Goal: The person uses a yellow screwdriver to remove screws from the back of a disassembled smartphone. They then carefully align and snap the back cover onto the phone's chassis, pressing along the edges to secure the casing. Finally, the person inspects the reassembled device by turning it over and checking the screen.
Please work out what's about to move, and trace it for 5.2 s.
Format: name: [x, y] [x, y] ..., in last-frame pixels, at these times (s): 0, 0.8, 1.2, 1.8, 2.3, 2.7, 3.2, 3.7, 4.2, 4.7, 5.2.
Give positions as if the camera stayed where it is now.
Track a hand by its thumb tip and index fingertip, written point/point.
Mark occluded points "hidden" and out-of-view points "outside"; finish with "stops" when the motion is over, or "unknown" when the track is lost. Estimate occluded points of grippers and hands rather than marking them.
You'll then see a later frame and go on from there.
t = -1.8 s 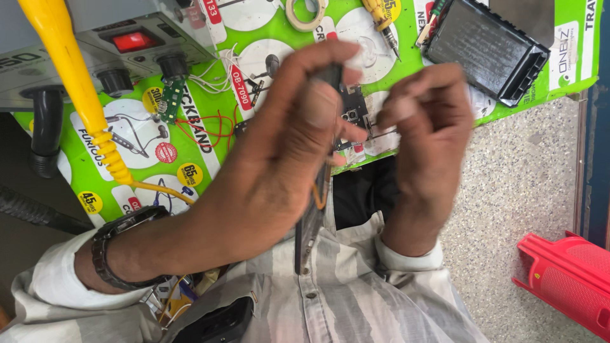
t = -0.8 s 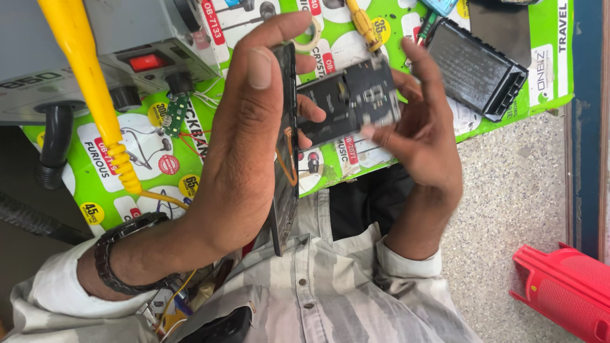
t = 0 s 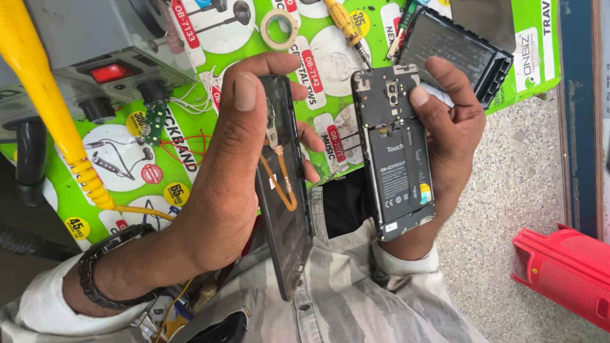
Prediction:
black phone back cover: [284, 186] [299, 193] [301, 191] [283, 174] [271, 177] [267, 170] [270, 172] [271, 176] [280, 163] [293, 144] [297, 153]
smartphone chassis with screen: [395, 151] [316, 182] [275, 204] [221, 201] [169, 192] [150, 191] [132, 215] [185, 221] [222, 201] [238, 186] [264, 194]
left hand: [237, 73]/[299, 65] [309, 143]/[311, 73] [316, 143]/[318, 93] [268, 97]/[268, 82] [260, 108]/[249, 80] [255, 110]/[238, 71] [284, 117]/[248, 75] [248, 96]/[250, 99] [276, 99]/[239, 99] [262, 110]/[267, 114] [280, 142]/[285, 134]
right hand: [419, 93]/[430, 61] [365, 120]/[425, 112] [338, 136]/[360, 122] [290, 227]/[306, 146] [317, 188]/[312, 134] [316, 182]/[312, 132] [289, 206]/[299, 146] [277, 196]/[285, 143] [292, 175]/[294, 139] [321, 169]/[327, 142] [320, 172]/[325, 146]

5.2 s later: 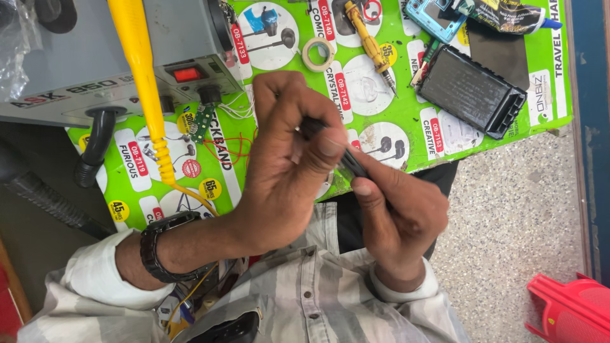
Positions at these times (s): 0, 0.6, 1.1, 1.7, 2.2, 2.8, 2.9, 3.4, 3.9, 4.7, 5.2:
black phone back cover: [341, 154] [338, 150] [340, 148] [352, 156] [348, 130] [347, 138] [344, 132] [344, 121] [360, 154] [355, 162] [357, 164]
smartphone chassis with screen: [344, 154] [339, 148] [341, 146] [353, 155] [349, 128] [348, 137] [345, 130] [345, 119] [355, 154] [348, 160] [349, 163]
left hand: [337, 136]/[335, 135] [243, 110]/[269, 107] [284, 117]/[296, 108] [342, 120]/[323, 99] [316, 115]/[327, 106] [337, 131]/[335, 126] [317, 126]/[319, 121] [295, 115]/[300, 100] [364, 129]/[360, 123] [369, 129]/[361, 122] [380, 139]/[371, 133]
right hand: [356, 176]/[362, 154] [395, 198]/[391, 157] [387, 170]/[384, 146] [393, 124]/[369, 108] [370, 157]/[386, 132] [359, 145]/[377, 126] [370, 139]/[389, 120] [388, 140]/[400, 119] [400, 160]/[340, 124] [371, 167]/[332, 172] [373, 173]/[337, 159]

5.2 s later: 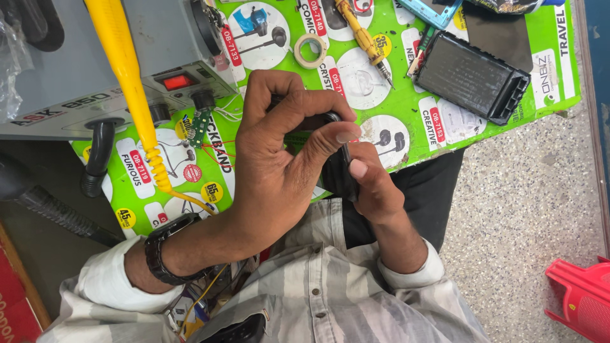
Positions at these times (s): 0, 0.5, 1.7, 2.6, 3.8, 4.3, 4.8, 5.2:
black phone back cover: [339, 158] [339, 160] [328, 152] [369, 171] [432, 144] [386, 140] [402, 144] [402, 151]
smartphone chassis with screen: [332, 157] [332, 159] [326, 152] [369, 169] [429, 135] [383, 135] [396, 137] [397, 147]
left hand: [351, 131]/[343, 125] [351, 132]/[342, 125] [377, 167]/[365, 145] [373, 185]/[379, 155] [365, 173]/[340, 147] [351, 188]/[335, 158] [361, 165]/[367, 129] [374, 216]/[375, 140]
right hand: [361, 166]/[326, 155] [358, 171]/[326, 169] [356, 183]/[355, 176] [367, 171]/[394, 153] [471, 124]/[482, 109] [446, 96]/[435, 79] [441, 150]/[467, 42] [428, 178]/[467, 80]

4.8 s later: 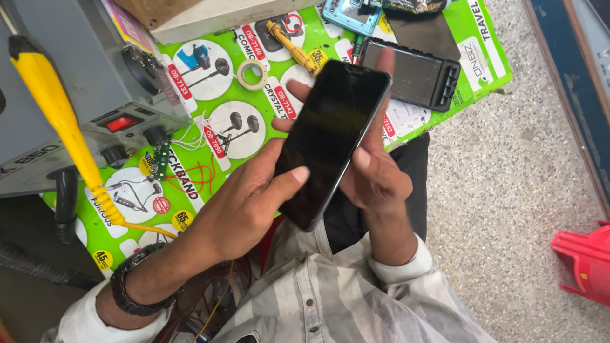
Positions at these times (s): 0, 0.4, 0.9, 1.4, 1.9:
black phone back cover: [336, 149] [335, 156] stops
smartphone chassis with screen: [330, 143] [330, 152] stops
left hand: [301, 175]/[311, 139] [317, 223]/[314, 148] [314, 229]/[311, 155] [314, 224]/[309, 146] [319, 226]/[311, 132]
right hand: [360, 151]/[376, 46] [361, 178]/[383, 80] [361, 181]/[382, 117] stops

